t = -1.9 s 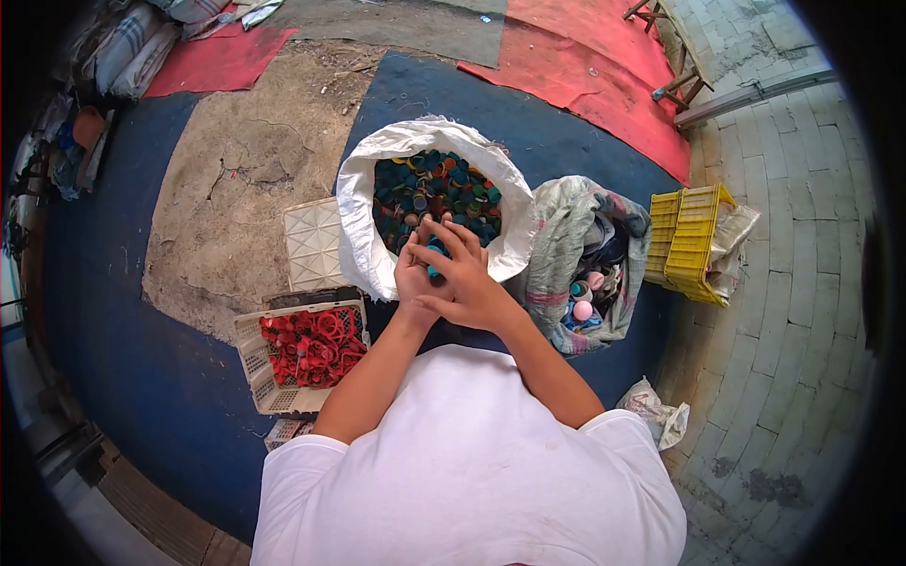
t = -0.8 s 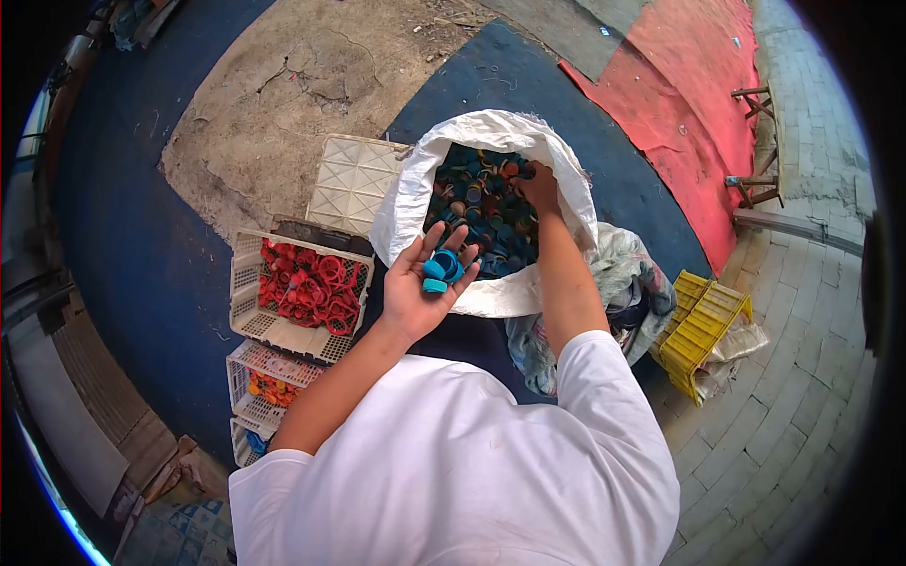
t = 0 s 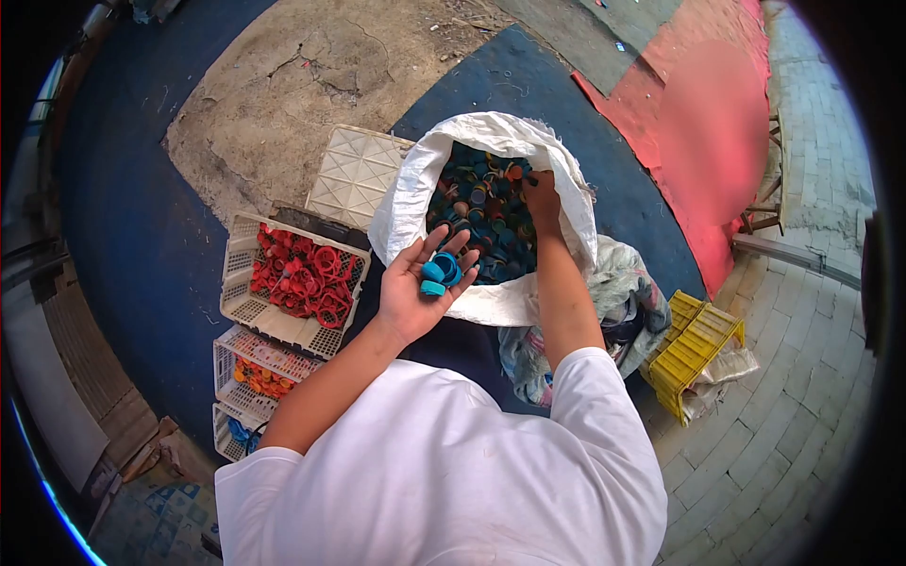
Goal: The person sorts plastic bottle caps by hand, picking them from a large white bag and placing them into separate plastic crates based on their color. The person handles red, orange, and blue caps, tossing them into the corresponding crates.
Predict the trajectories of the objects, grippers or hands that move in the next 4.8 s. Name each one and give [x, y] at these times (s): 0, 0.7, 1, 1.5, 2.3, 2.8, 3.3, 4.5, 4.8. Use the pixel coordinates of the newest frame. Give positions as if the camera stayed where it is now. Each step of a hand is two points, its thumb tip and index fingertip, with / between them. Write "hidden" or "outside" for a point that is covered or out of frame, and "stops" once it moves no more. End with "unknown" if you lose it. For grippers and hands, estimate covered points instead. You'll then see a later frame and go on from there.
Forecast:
handful of blue bottle caps: [440, 273] [456, 273] [461, 284] [475, 283] [461, 293] [352, 366] [318, 467] [302, 527] [276, 510]
left hand: [417, 239]/[440, 225] [436, 236]/[464, 225] [442, 241]/[470, 232] [454, 247]/[485, 232] [421, 267]/[462, 239] [307, 370]/[319, 345] [299, 477]/[287, 463] [298, 538]/[287, 528] [267, 518]/[262, 509]
right hand: [521, 180]/[529, 173] [490, 279]/[501, 262] [463, 296]/[474, 266] [540, 293]/[542, 247] [525, 272]/[509, 238] [368, 342]/[348, 304] [306, 465]/[287, 438] [290, 522]/[284, 510] [266, 502]/[263, 492]

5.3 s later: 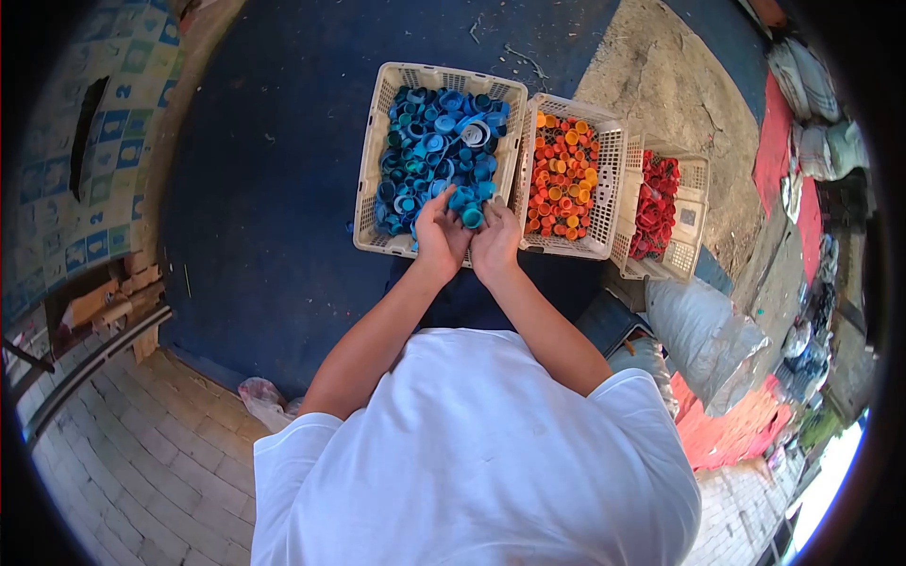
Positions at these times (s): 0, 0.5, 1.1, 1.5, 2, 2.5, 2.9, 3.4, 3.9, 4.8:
left hand: [441, 194]/[457, 184] [414, 197]/[440, 190] [383, 210]/[414, 208] [458, 244]/[482, 254] [584, 353]/[594, 368] [655, 391]/[653, 398] [705, 366]/[699, 371] [749, 364]/[742, 360] [752, 369]/[748, 368] [743, 368]/[740, 365]
right hand: [495, 203]/[492, 192] [474, 215]/[474, 205] [454, 263]/[447, 251] [513, 334]/[508, 319] [593, 427]/[594, 407] [622, 432]/[622, 421] [664, 415]/[663, 409] [723, 410]/[723, 407] [729, 381]/[728, 378] [719, 352]/[721, 348]

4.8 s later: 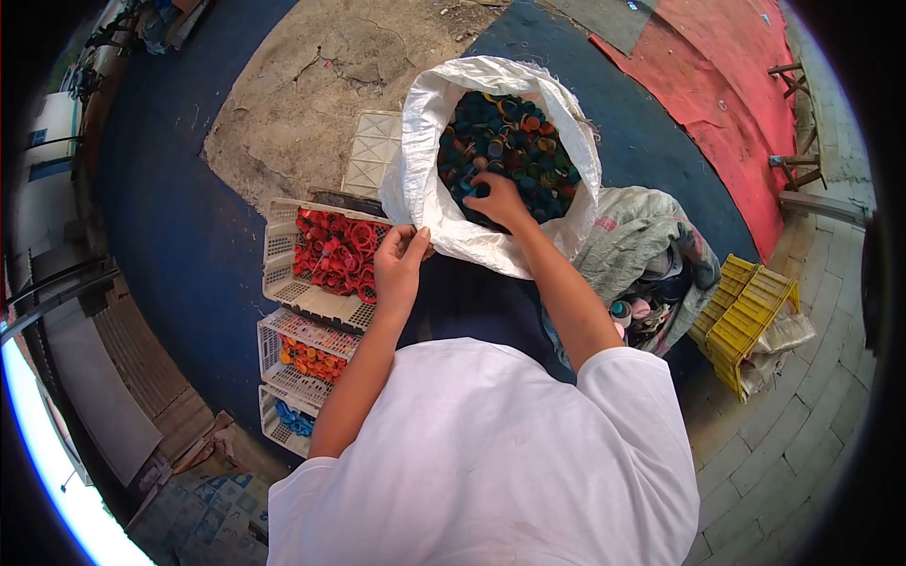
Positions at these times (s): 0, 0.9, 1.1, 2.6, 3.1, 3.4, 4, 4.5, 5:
small bunch of blue bottle caps: [478, 190] [517, 188] [522, 185] [534, 199] [555, 196] [552, 193] [514, 194] [495, 206] [475, 218]
left hand: [425, 231]/[426, 232] [508, 174]/[508, 171] [513, 174]/[510, 167] [527, 201]/[526, 193] [511, 162]/[507, 153] [522, 171]/[513, 161] [475, 163]/[504, 158] [458, 182]/[478, 164] [451, 183]/[463, 172]
right hand: [468, 201]/[473, 182] [512, 185]/[512, 177] [530, 171]/[523, 161] [538, 188]/[525, 172] [562, 184]/[553, 170] [542, 188]/[544, 168] [513, 199]/[518, 175] [454, 232]/[445, 200] [532, 177]/[522, 162]

